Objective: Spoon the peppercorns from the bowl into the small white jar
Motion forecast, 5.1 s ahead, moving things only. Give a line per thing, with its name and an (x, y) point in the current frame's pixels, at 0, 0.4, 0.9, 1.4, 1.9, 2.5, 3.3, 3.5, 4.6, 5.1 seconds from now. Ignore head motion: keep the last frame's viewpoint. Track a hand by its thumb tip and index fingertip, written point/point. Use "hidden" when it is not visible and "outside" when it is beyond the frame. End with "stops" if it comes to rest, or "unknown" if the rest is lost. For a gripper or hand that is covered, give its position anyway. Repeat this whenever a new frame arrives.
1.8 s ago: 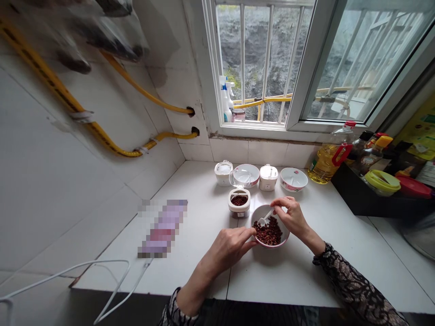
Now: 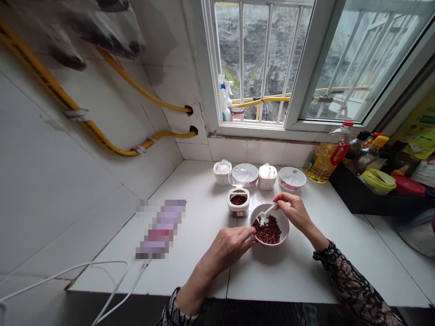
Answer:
small white plastic spoon: (266, 212) (255, 195) (265, 206) (266, 216) (265, 217) (255, 195) (264, 215) (266, 214) (264, 214) (262, 204)
right hand: (278, 202)/(273, 203) (269, 194)/(264, 193) (277, 198)/(271, 200) (275, 205)/(270, 209) (276, 205)/(271, 209) (269, 196)/(265, 195) (271, 206)/(265, 209) (275, 202)/(269, 205) (275, 203)/(268, 206) (271, 196)/(268, 197)

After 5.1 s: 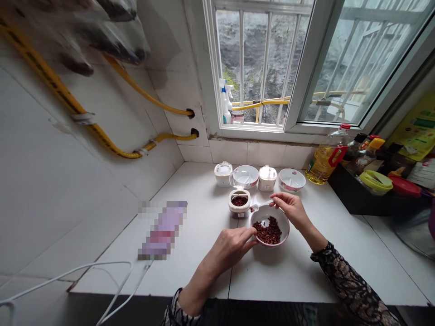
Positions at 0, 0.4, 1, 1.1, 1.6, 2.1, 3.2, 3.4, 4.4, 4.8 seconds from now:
small white plastic spoon: (262, 205) (250, 200) (266, 217) (266, 217) (266, 213) (250, 199) (266, 212) (266, 213) (271, 210) (265, 215)
right hand: (271, 197)/(269, 198) (264, 200)/(256, 201) (273, 208)/(267, 211) (274, 206)/(268, 210) (275, 205)/(271, 206) (265, 201)/(256, 201) (277, 203)/(272, 205) (276, 203)/(272, 205) (278, 199)/(272, 202) (274, 204)/(268, 207)

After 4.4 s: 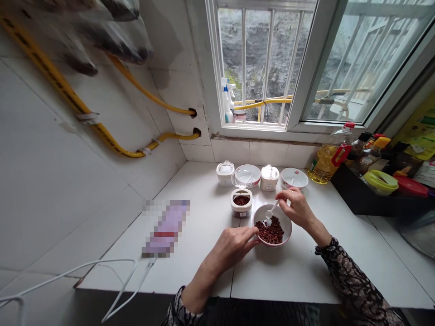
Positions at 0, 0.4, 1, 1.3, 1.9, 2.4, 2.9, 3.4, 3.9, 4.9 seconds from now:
small white plastic spoon: (273, 209) (267, 214) (266, 214) (267, 212) (261, 202) (256, 196) (265, 215) (271, 213) (270, 212) (258, 195)
right hand: (280, 198)/(274, 202) (276, 204)/(270, 207) (274, 205)/(268, 208) (277, 203)/(271, 204) (271, 197)/(269, 197) (271, 197)/(264, 197) (274, 207)/(267, 210) (278, 203)/(273, 206) (281, 202)/(273, 205) (270, 195)/(266, 194)

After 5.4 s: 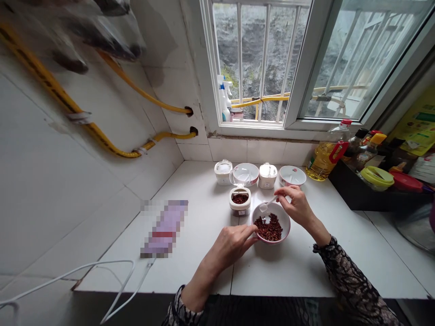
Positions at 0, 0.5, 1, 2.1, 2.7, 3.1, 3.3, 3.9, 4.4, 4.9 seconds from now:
small white plastic spoon: (268, 203) (267, 210) (268, 208) (267, 212) (269, 209) (266, 212) (267, 211) (258, 193) (268, 202) (265, 212)
right hand: (279, 195)/(273, 197) (277, 200)/(270, 203) (277, 199)/(273, 200) (274, 203)/(268, 205) (279, 199)/(273, 202) (275, 203)/(268, 206) (278, 200)/(271, 203) (271, 192)/(266, 191) (279, 194)/(273, 196) (273, 203)/(267, 205)

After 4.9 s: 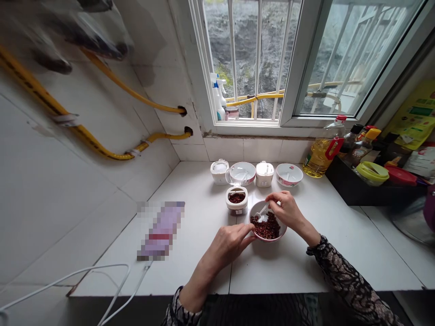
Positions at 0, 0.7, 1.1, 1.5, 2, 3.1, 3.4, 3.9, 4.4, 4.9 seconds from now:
small white plastic spoon: (262, 210) (264, 211) (260, 201) (249, 194) (264, 210) (255, 192) (248, 193) (264, 210) (265, 207) (257, 194)
right hand: (270, 201)/(263, 204) (274, 199)/(267, 202) (270, 194)/(266, 195) (263, 196)/(254, 198) (271, 201)/(265, 203) (267, 189)/(263, 189) (261, 195)/(254, 197) (270, 201)/(264, 203) (275, 198)/(269, 199) (268, 190)/(264, 191)

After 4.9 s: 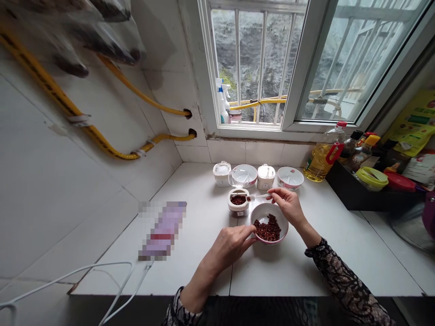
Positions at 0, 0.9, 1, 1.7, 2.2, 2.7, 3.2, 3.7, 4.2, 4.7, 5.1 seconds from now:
small white plastic spoon: (259, 197) (265, 213) (263, 214) (265, 210) (252, 196) (268, 208) (264, 211) (265, 210) (251, 196) (265, 197) (268, 211)
right hand: (270, 192)/(266, 193) (271, 204)/(265, 206) (270, 206)/(264, 208) (274, 201)/(270, 202) (263, 196)/(257, 197) (277, 197)/(271, 200) (273, 201)/(267, 203) (273, 199)/(269, 201) (264, 195)/(257, 196) (278, 193)/(273, 192) (275, 201)/(269, 202)

